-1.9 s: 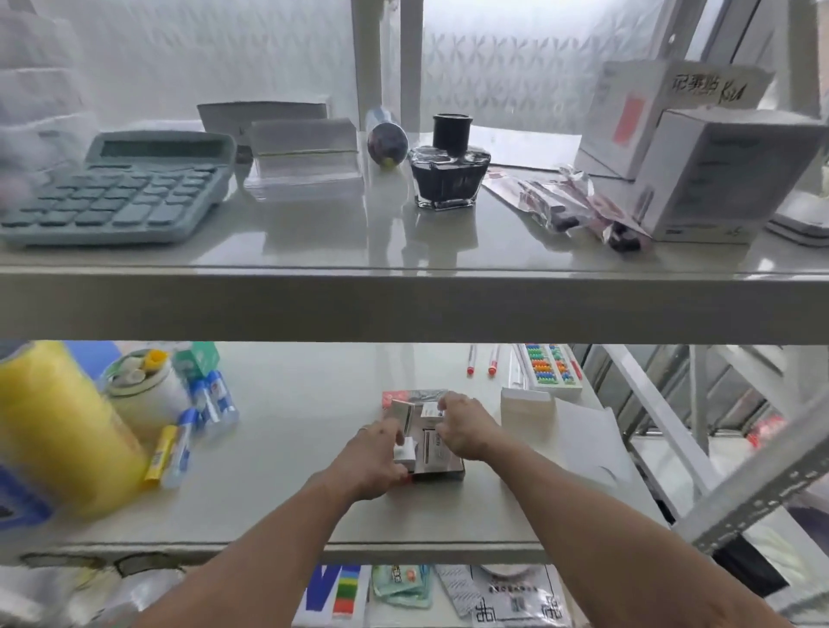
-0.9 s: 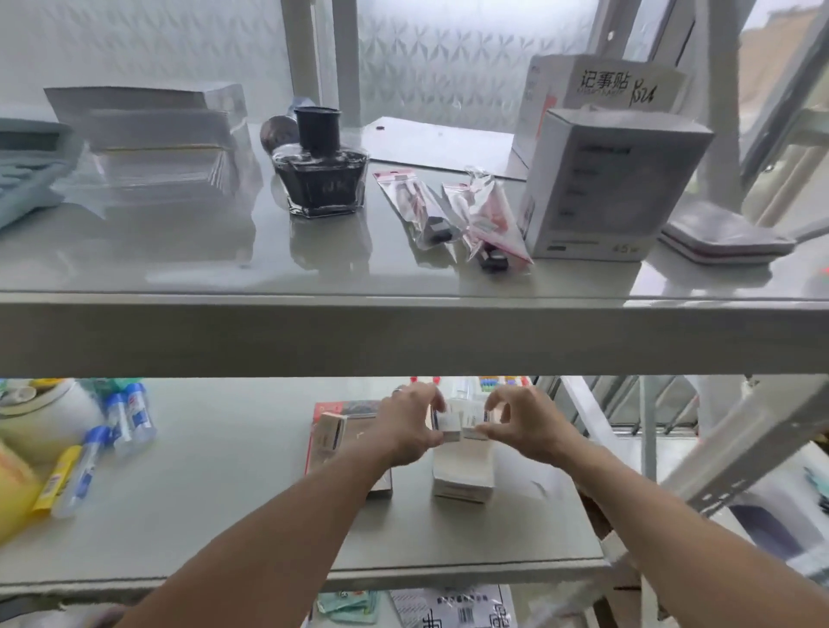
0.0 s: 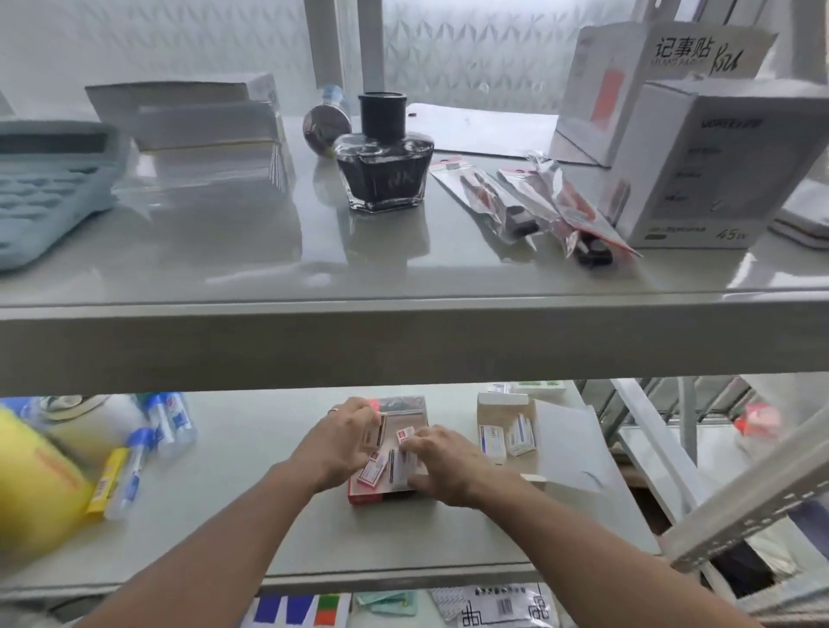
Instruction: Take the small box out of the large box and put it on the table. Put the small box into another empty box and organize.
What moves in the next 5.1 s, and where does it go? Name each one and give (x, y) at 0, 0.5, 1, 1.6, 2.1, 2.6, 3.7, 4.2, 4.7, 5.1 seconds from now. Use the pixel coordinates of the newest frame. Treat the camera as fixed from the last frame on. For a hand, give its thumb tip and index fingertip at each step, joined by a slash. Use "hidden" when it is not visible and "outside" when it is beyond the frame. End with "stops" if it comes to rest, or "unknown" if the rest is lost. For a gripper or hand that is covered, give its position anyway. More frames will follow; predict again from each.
small white and blue box: (376, 431) (378, 424) (506, 448) (503, 458) (501, 466) stops
small white and blue box: (400, 467) (405, 449) (527, 444) (529, 464) stops
small red and white box: (373, 470) (373, 470) (373, 470) (373, 464) (376, 453) stops
small red and white box: (405, 435) (405, 435) (405, 435) (411, 443) (402, 452) (398, 454) hidden hidden hidden (404, 451)
open white cardboard box with lid flap: (508, 438) (508, 438) (508, 438) (508, 438) (508, 438) (508, 438) (508, 438) (508, 438) (508, 438) (519, 461)
left hand: (371, 452)/(378, 431) (364, 439)/(372, 418) (511, 467)/(504, 435) (365, 467)/(381, 438) (378, 464)/(379, 416) (381, 467)/(383, 417) (487, 426)/(496, 429) (475, 433)/(479, 457) (486, 442)/(488, 447) (496, 457)/(493, 460)
right hand: (410, 473)/(406, 456) (414, 466)/(408, 430) (533, 463)/(526, 422) (422, 451)/(410, 427) (407, 460)/(404, 431) (404, 464)/(400, 429) (533, 431)/(522, 434) (526, 445)/(527, 433) (516, 430)/(504, 420) (511, 451)/(498, 440)

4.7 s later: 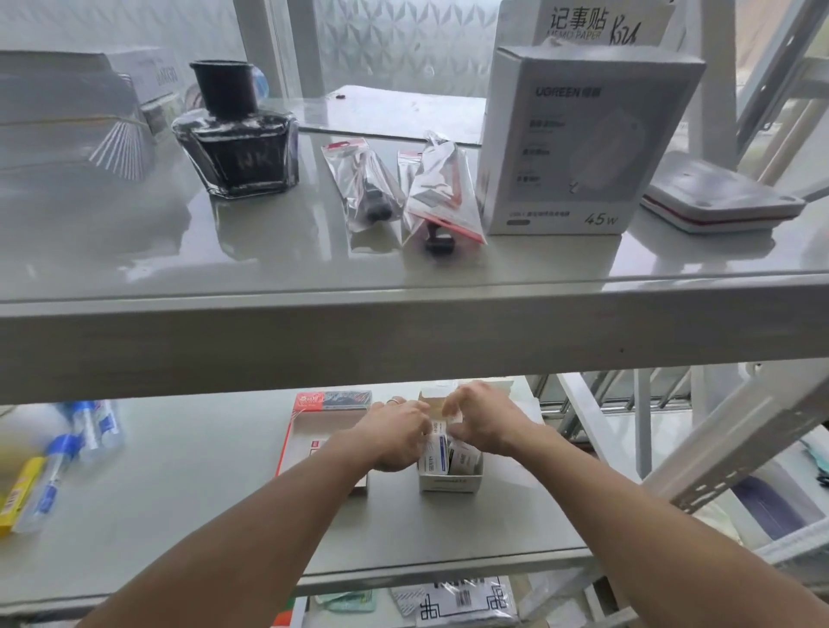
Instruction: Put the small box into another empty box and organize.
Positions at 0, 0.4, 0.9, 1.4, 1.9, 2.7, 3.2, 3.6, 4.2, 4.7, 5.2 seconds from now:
small white and blue box: (435, 453) (435, 453) (435, 453) (435, 453) (435, 453) (435, 453) (435, 453) (435, 453) (443, 470) stops
left hand: (422, 438)/(428, 442) (430, 454)/(429, 456) (428, 459)/(430, 454) (428, 460)/(431, 459) (430, 457)/(430, 460) (428, 457)/(425, 451) (429, 453)/(428, 451) (429, 457)/(427, 452) (447, 485)/(426, 463) (445, 484)/(427, 461) (447, 485)/(430, 425)
right hand: (454, 424)/(443, 415) (449, 446)/(437, 435) (443, 447)/(437, 441) (441, 430)/(434, 439) (442, 413)/(436, 419) (460, 448)/(459, 409) (467, 448)/(458, 421) (463, 445)/(465, 430) (469, 456)/(471, 449) (458, 434)/(455, 436) (467, 478)/(455, 428)

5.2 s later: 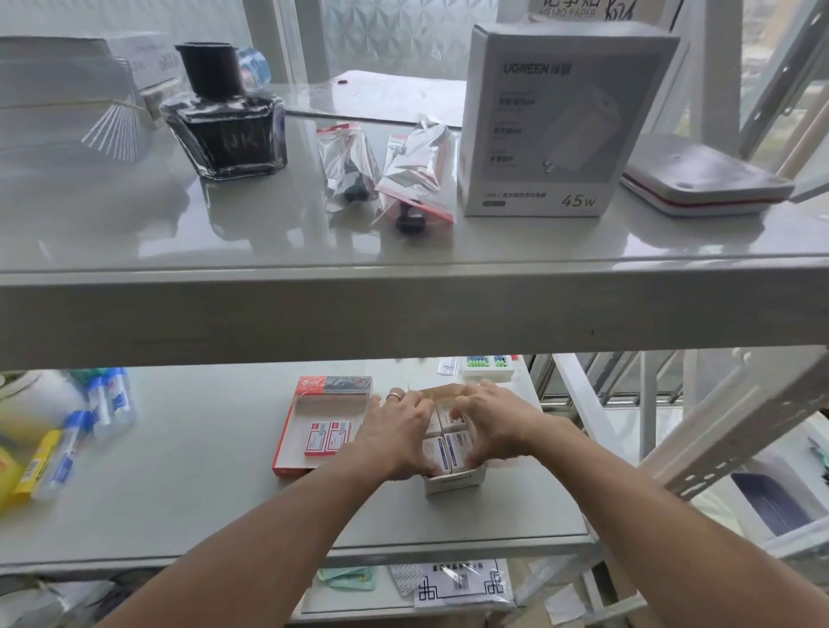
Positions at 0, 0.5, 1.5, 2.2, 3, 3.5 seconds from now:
left hand: (442, 470)/(428, 410) (442, 467)/(429, 412) (437, 445)/(430, 423) (363, 471)/(368, 455) (286, 492)/(292, 488) (287, 492)/(292, 490)
right hand: (461, 463)/(453, 415) (463, 469)/(454, 420) (452, 445)/(455, 413) (466, 478)/(459, 474) (451, 468)/(454, 477) (450, 467)/(454, 473)

